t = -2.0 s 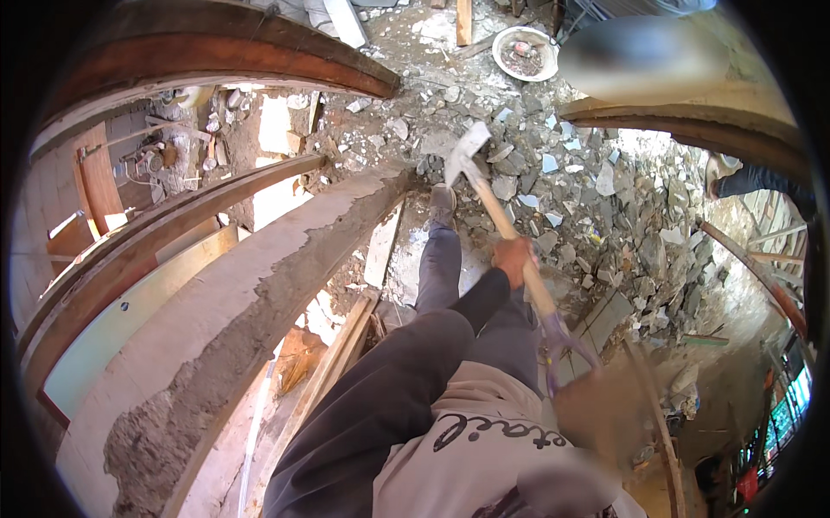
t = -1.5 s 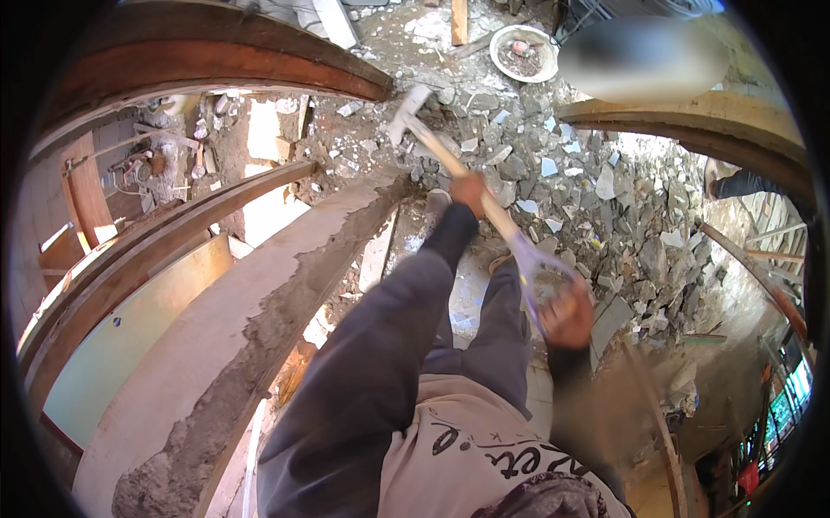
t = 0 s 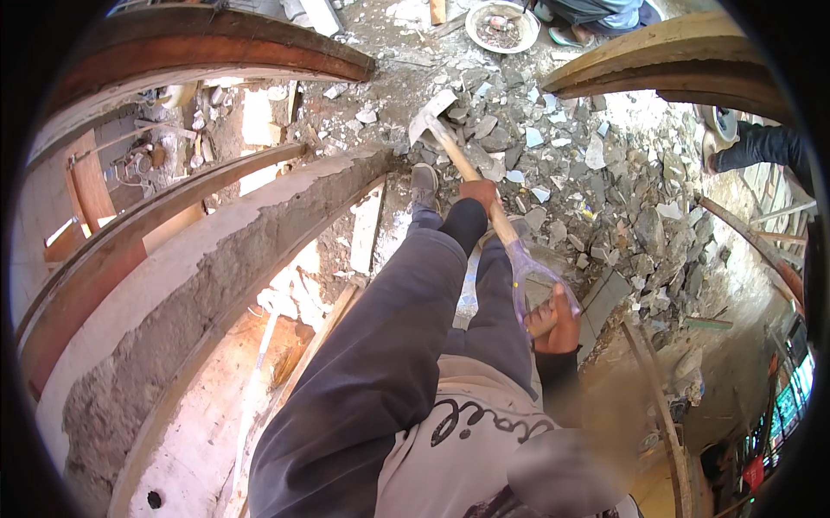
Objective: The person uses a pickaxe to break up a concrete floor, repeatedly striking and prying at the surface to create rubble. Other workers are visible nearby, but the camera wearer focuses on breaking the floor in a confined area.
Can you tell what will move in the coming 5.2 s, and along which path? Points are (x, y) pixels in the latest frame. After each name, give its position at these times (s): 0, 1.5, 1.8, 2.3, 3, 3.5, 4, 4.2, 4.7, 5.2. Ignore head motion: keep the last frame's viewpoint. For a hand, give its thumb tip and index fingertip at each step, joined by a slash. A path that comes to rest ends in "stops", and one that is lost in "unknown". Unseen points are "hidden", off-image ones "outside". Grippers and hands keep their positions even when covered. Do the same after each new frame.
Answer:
shovel with wooden shaft and purple D-grip: (484, 198) (372, 140) (389, 151) (399, 174) (392, 177) (402, 171) (479, 216) (500, 234) (500, 197) (509, 210)
left hand: (496, 203)/(490, 198) (371, 129)/(374, 132) (401, 151)/(400, 150) (416, 164)/(416, 166) (409, 171)/(411, 175) (423, 167)/(425, 172) (497, 208)/(499, 214) (520, 230)/(522, 237) (513, 186)/(508, 192) (511, 216)/(504, 211)
right hand: (559, 288)/(557, 300) (407, 155)/(417, 142) (443, 179)/(450, 177) (482, 226)/(478, 243) (450, 240)/(446, 253) (470, 237)/(464, 257) (557, 315)/(553, 327) (584, 352)/(578, 368) (590, 317)/(581, 341) (569, 308)/(564, 315)

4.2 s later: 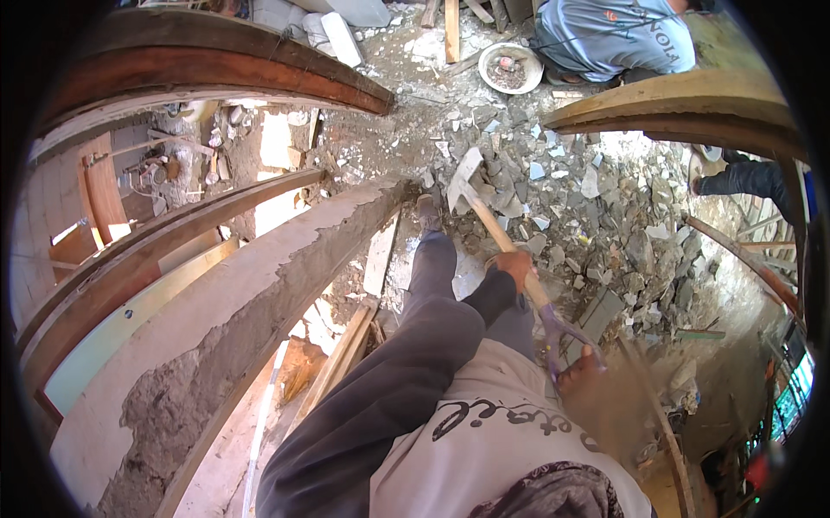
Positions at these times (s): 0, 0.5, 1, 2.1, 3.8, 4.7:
shovel with wooden shaft and purple D-grip: (514, 258) (515, 227) (520, 238) (586, 329) (628, 340) (634, 338)
left hand: (528, 255)/(530, 261) (523, 217)/(519, 223) (518, 242)/(512, 238) (486, 252)/(474, 243) (116, 433)/(125, 483) (129, 453)/(130, 484)
right hand: (586, 349)/(582, 364) (590, 321)/(584, 341) (571, 317)/(568, 324) (650, 418)/(646, 409) (659, 375)/(663, 364) (667, 363)/(672, 354)

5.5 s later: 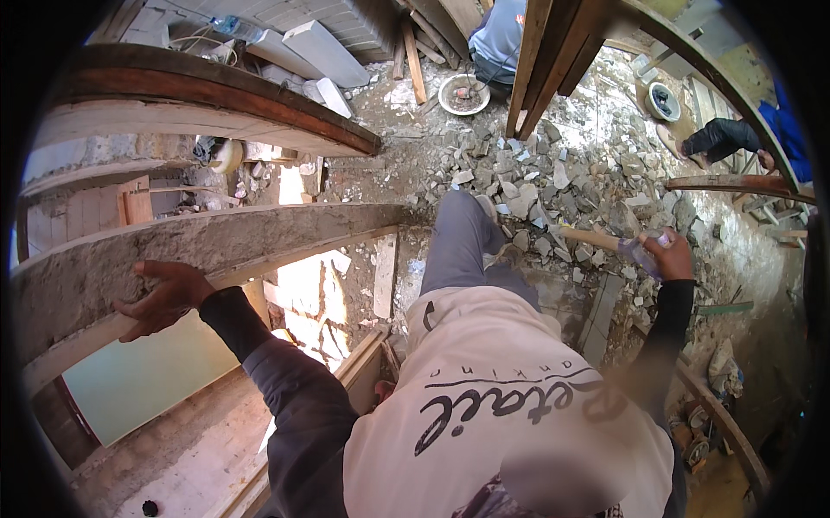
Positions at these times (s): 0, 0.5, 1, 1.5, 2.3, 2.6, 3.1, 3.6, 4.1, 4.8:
shovel with wooden shaft and purple D-grip: (593, 238) (610, 241) (610, 227) (594, 219) (595, 222) (595, 217) (603, 218) (583, 216) (561, 214) (550, 199)
left hand: (137, 258)/(115, 302) (144, 252)/(128, 303) (127, 270)/(110, 312) (136, 262)/(116, 307) (138, 260)/(117, 305) (137, 260)/(117, 305) (131, 258)/(116, 296) (594, 397)/(632, 369) (396, 463)/(464, 477) (552, 195)/(545, 215)
right hand: (646, 239)/(652, 237) (633, 238)/(646, 237) (632, 217)/(645, 217) (643, 204)/(652, 205) (641, 209)/(650, 209) (634, 197)/(647, 200) (611, 192)/(629, 192) (592, 199)/(610, 194) (571, 216)/(596, 218) (561, 210)/(587, 214)

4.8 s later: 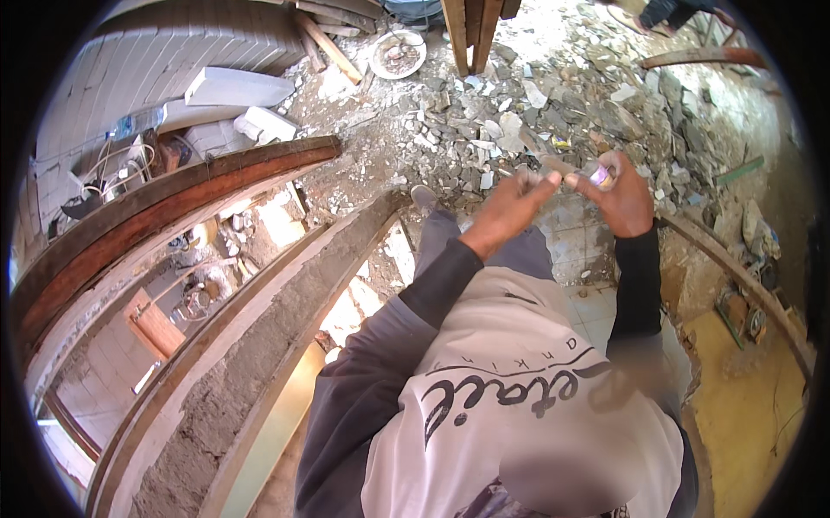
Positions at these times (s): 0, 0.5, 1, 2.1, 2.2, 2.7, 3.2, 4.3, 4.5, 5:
shovel with wooden shaft and purple D-grip: (555, 164) (558, 159) (540, 167) (350, 196) (333, 188) (309, 146) (304, 127) (518, 177) (486, 176) (330, 160)
left hand: (563, 175)/(557, 189) (579, 162)/(588, 178) (568, 190)/(574, 199) (285, 249)/(294, 248) (273, 221)/(279, 229) (235, 149)/(233, 174) (212, 113)/(210, 134) (413, 181)/(414, 190) (374, 194)/(378, 200) (223, 202)/(235, 216)
right hand: (573, 178)/(599, 165) (602, 163)/(594, 175) (548, 164)/(536, 177) (371, 165)/(369, 175) (349, 162)/(348, 171) (324, 135)/(325, 138) (316, 120)/(311, 123) (537, 168)/(536, 170) (501, 173)/(502, 170) (328, 155)/(328, 160)

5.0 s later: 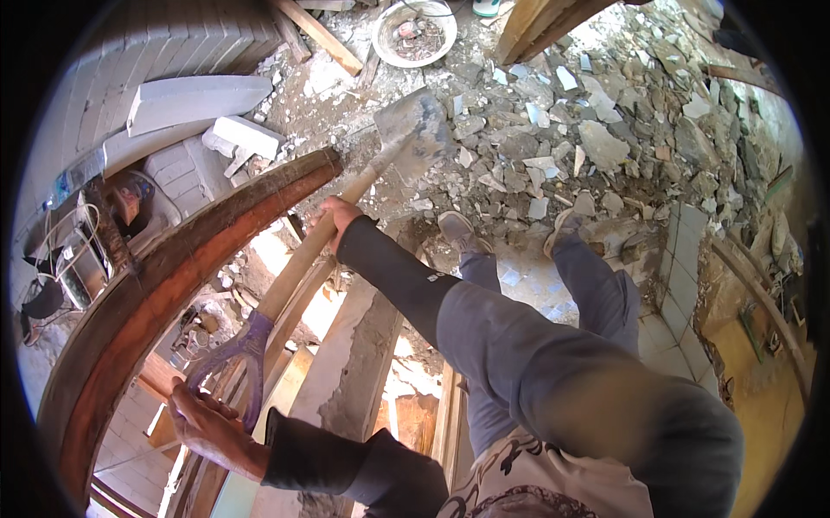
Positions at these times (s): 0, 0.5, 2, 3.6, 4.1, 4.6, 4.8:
shovel with wooden shaft and purple D-grip: (331, 227) (296, 165) (295, 183) (389, 186) (657, 239) (378, 243) (351, 240)
left hand: (172, 376)/(198, 384) (119, 228)/(132, 248) (136, 217)/(151, 244) (214, 209)/(227, 227) (610, 252)/(590, 259) (215, 343)/(236, 356) (203, 337)/(224, 351)
right hand: (324, 200)/(326, 205) (299, 152)/(298, 157) (316, 157)/(314, 160) (426, 161)/(424, 162) (666, 200)/(663, 205) (393, 202)/(393, 199) (362, 203)/(364, 204)

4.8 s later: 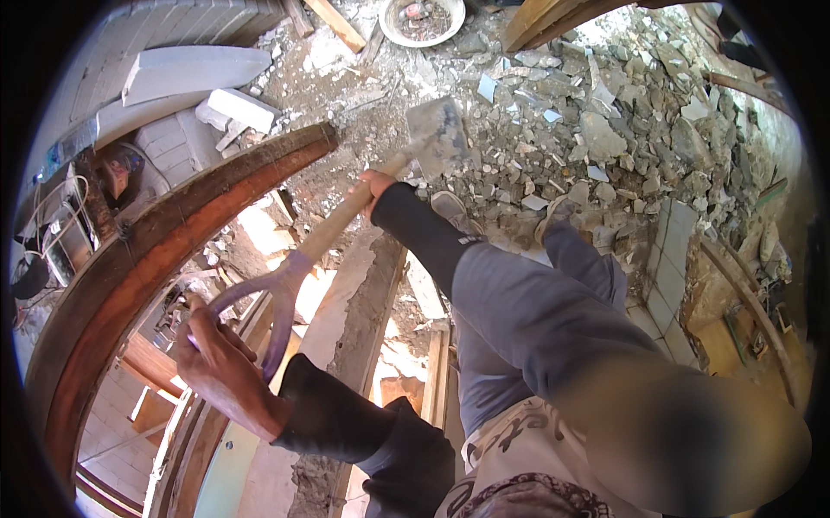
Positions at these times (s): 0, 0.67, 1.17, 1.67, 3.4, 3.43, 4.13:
shovel with wooden shaft and purple D-grip: (350, 210) (369, 138) (371, 128) (442, 164) (386, 158) (386, 161) (486, 188)
left hand: (196, 303)/(217, 318) (203, 160)/(212, 176) (201, 151)/(209, 166) (249, 175)/(260, 190) (218, 196)/(235, 201) (219, 198)/(236, 203) (310, 195)/(319, 209)
right hand: (359, 177)/(361, 178) (385, 118)/(381, 125) (388, 112)/(385, 116) (452, 157)/(450, 153) (394, 138)/(390, 144) (394, 140)/(390, 146) (502, 193)/(501, 181)

